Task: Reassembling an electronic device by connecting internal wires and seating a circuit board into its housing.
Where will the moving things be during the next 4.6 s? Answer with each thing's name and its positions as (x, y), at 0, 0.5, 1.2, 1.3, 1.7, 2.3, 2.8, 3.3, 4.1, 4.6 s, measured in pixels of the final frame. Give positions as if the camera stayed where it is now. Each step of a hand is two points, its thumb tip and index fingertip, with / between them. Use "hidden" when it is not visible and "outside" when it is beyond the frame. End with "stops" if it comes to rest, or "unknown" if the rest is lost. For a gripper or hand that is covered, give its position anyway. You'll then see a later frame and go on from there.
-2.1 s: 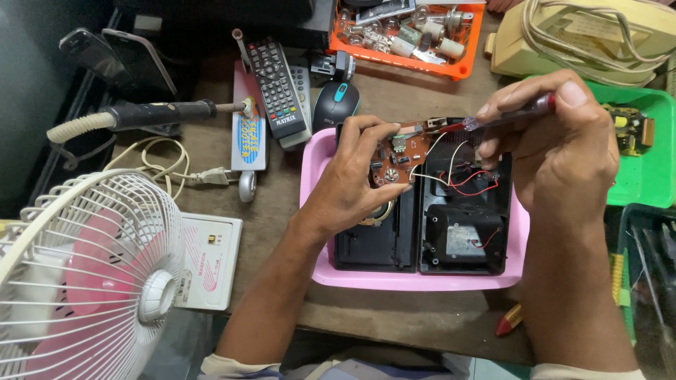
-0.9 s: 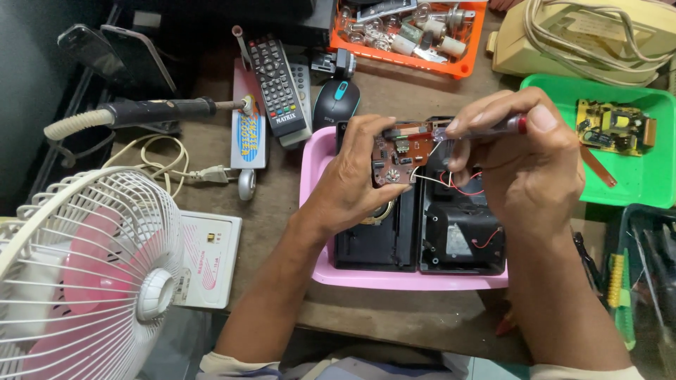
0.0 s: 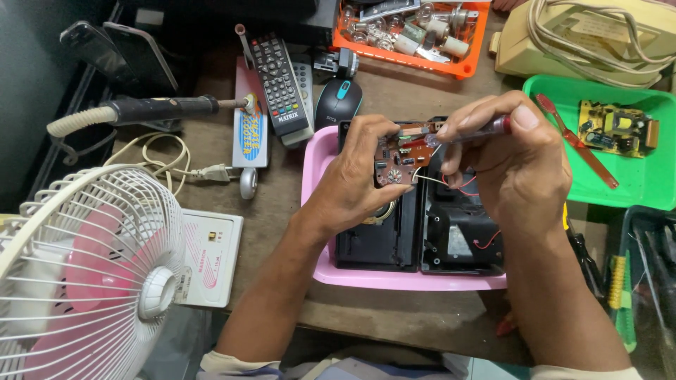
brown circuit board with wires: (405, 154) (404, 154) (405, 156) (405, 156) (405, 156) (405, 155) (395, 146) (394, 145) (393, 140) (394, 147)
clear tester screwdriver with red cap: (454, 135) (467, 134) (452, 154) (451, 154) (452, 153) (450, 155) (520, 160) (534, 216) (545, 263) (541, 281)
left hand: (409, 191)/(398, 128) (408, 192)/(398, 130) (409, 191)/(399, 129) (409, 191)/(398, 129) (410, 191)/(399, 129) (409, 191)/(398, 130) (409, 183)/(386, 125) (407, 179)/(383, 128) (401, 170)/(382, 128) (413, 177)/(382, 128)
right hand: (517, 114)/(469, 130) (538, 109)/(488, 127) (512, 121)/(466, 145) (510, 121)/(464, 144) (511, 119)/(465, 143) (508, 120)/(464, 145) (615, 123)/(548, 143) (636, 233)/(593, 230) (530, 299)/(518, 274) (476, 271)/(475, 258)

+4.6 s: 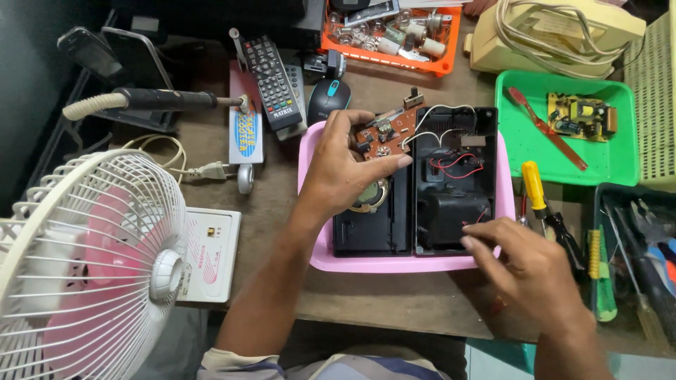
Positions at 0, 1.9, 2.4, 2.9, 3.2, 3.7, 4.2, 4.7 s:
brown circuit board with wires: (386, 134) (381, 131) (381, 130) (375, 124) (377, 125) (404, 150) (404, 152) (387, 131)
left hand: (405, 159)/(373, 118) (401, 153)/(369, 113) (401, 154)/(369, 115) (389, 144)/(364, 113) (392, 149)/(364, 113) (415, 187)/(398, 125) (415, 193)/(401, 126) (401, 165)/(378, 107)

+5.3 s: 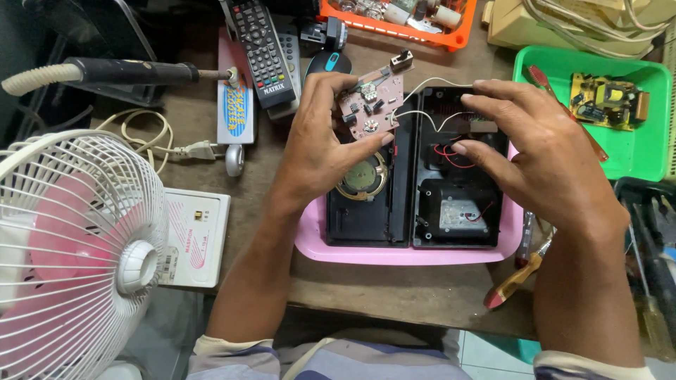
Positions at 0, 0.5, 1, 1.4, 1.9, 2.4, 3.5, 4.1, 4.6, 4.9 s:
brown circuit board with wires: (372, 103) (370, 104) (375, 107) (384, 115) (405, 136) (411, 154) (425, 141) (419, 140) (422, 139) (414, 149)
left hand: (389, 137)/(361, 84) (387, 137)/(360, 86) (394, 142)/(365, 87) (400, 153)/(374, 91) (410, 175)/(401, 107) (410, 194)/(415, 121) (404, 170)/(401, 140) (392, 151)/(395, 144) (397, 151)/(398, 144) (419, 194)/(410, 105)
right hand: (460, 147)/(465, 96) (458, 149)/(460, 102) (455, 151)/(457, 106) (454, 149)/(458, 107) (444, 151)/(462, 86) (420, 195)/(421, 113) (424, 182)/(428, 111) (420, 181)/(425, 115) (425, 178)/(429, 112) (422, 184)/(423, 119)

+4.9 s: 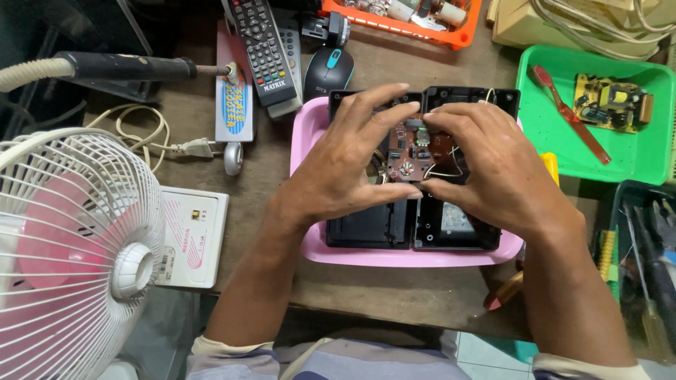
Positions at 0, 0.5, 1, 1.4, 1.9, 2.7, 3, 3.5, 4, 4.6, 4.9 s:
brown circuit board with wires: (418, 150) (413, 154) (402, 129) (393, 117) (394, 118) (415, 143) (420, 144) (420, 143) (425, 146) (427, 151) (426, 142)
left hand: (422, 196)/(415, 105) (413, 192)/(416, 113) (411, 174)/(398, 93) (400, 146)/(387, 89) (400, 145)/(389, 92) (419, 185)/(415, 107) (420, 182)/(419, 110) (412, 181)/(421, 114) (415, 183)/(427, 121) (419, 185)/(429, 125) (421, 177)/(427, 117)
right hand: (425, 186)/(428, 120) (421, 190)/(425, 120) (436, 182)/(457, 83) (458, 155)/(474, 85) (460, 150)/(469, 93) (491, 111)/(481, 91) (488, 111)/(478, 100) (488, 117)/(481, 106) (488, 127)/(489, 109) (490, 134)/(490, 112) (491, 119)/(490, 103)

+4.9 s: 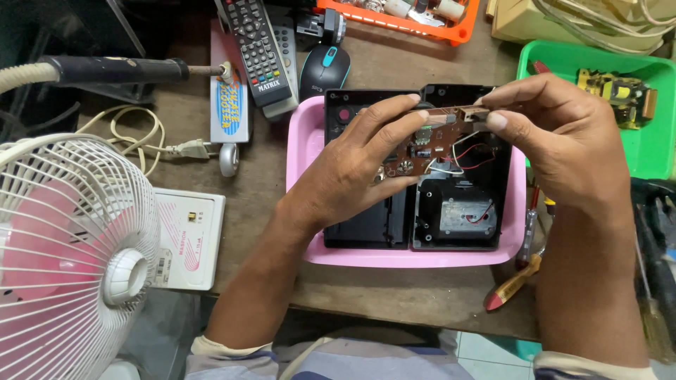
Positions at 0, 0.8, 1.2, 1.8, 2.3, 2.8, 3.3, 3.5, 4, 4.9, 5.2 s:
brown circuit board with wires: (424, 141) (434, 114) (437, 116) (438, 110) (442, 110) stops
left hand: (419, 177)/(424, 117) (412, 139)/(428, 116) (413, 139)/(429, 118) (409, 128)/(428, 114) (413, 130)/(433, 117) (411, 129)/(435, 117) (410, 130)/(435, 117) (413, 131)/(437, 119) (414, 139)/(438, 122) (417, 137)/(434, 120) (422, 142)/(435, 120)
right hand: (489, 117)/(489, 101) (460, 113)/(487, 118) (464, 115)/(487, 127) (472, 120)/(504, 97) (480, 115)/(484, 107) (484, 112)/(488, 111) (463, 117)/(493, 113) (469, 114)/(494, 120) (472, 116)/(492, 129) (483, 116)/(488, 91) (482, 117)/(485, 86)

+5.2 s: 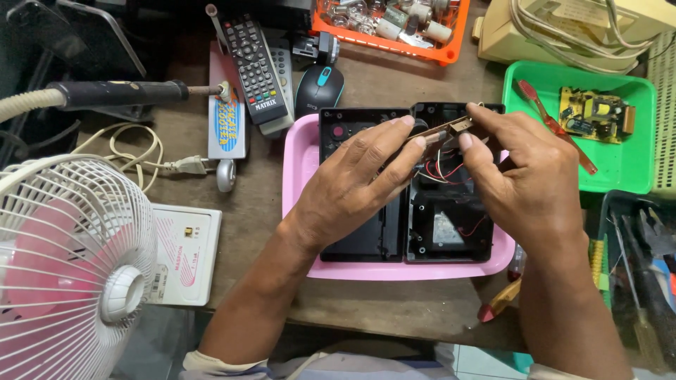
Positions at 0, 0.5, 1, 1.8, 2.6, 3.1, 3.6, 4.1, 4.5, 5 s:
right hand: (468, 136)/(469, 107) (467, 137)/(467, 104) (464, 133)/(465, 117) (465, 131)/(478, 116) (455, 134)/(477, 144) (454, 135)/(474, 143) (465, 134)/(469, 126) (466, 134)/(470, 135) (467, 133)/(469, 131) (449, 136)/(477, 139)

